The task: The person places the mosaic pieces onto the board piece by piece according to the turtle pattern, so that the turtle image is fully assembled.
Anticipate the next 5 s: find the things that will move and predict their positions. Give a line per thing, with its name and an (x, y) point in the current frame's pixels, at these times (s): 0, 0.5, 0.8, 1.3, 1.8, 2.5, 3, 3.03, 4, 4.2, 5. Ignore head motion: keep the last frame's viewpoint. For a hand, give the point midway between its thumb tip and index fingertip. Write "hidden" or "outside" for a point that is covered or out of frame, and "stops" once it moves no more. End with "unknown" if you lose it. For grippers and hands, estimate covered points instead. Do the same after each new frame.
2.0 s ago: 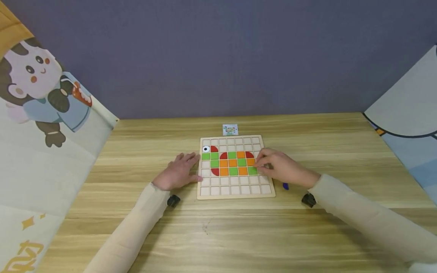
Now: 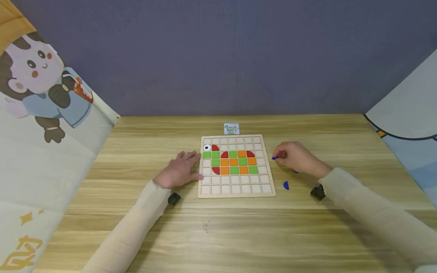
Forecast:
blue semicircle piece: (274, 158) (230, 175) (225, 179) stops
blue semicircle piece: (286, 185) (286, 185) (286, 185) (286, 185) (286, 185) (289, 188) (288, 186) (287, 185) (255, 180) stops
right hand: (277, 160) (233, 179) (227, 183) (226, 183) (244, 168) (290, 193) (290, 189) (289, 188) (259, 183) (261, 180) (272, 182)

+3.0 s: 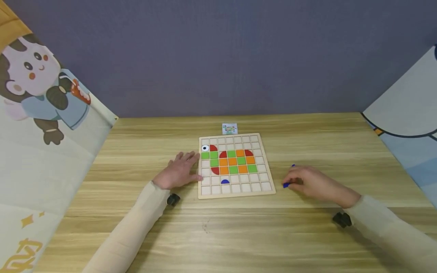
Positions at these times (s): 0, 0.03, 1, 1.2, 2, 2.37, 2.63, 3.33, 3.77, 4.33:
blue semicircle piece: (286, 185) (285, 184) (254, 180) stops
blue semicircle piece: (293, 165) (293, 165) (293, 165) (293, 165) (293, 165) (293, 165) (293, 165) (286, 165) (258, 158) (260, 159)
right hand: (288, 188) (287, 187) (257, 183) (259, 179) (270, 181) (266, 185) (287, 172) (287, 168) (260, 161) (261, 159)

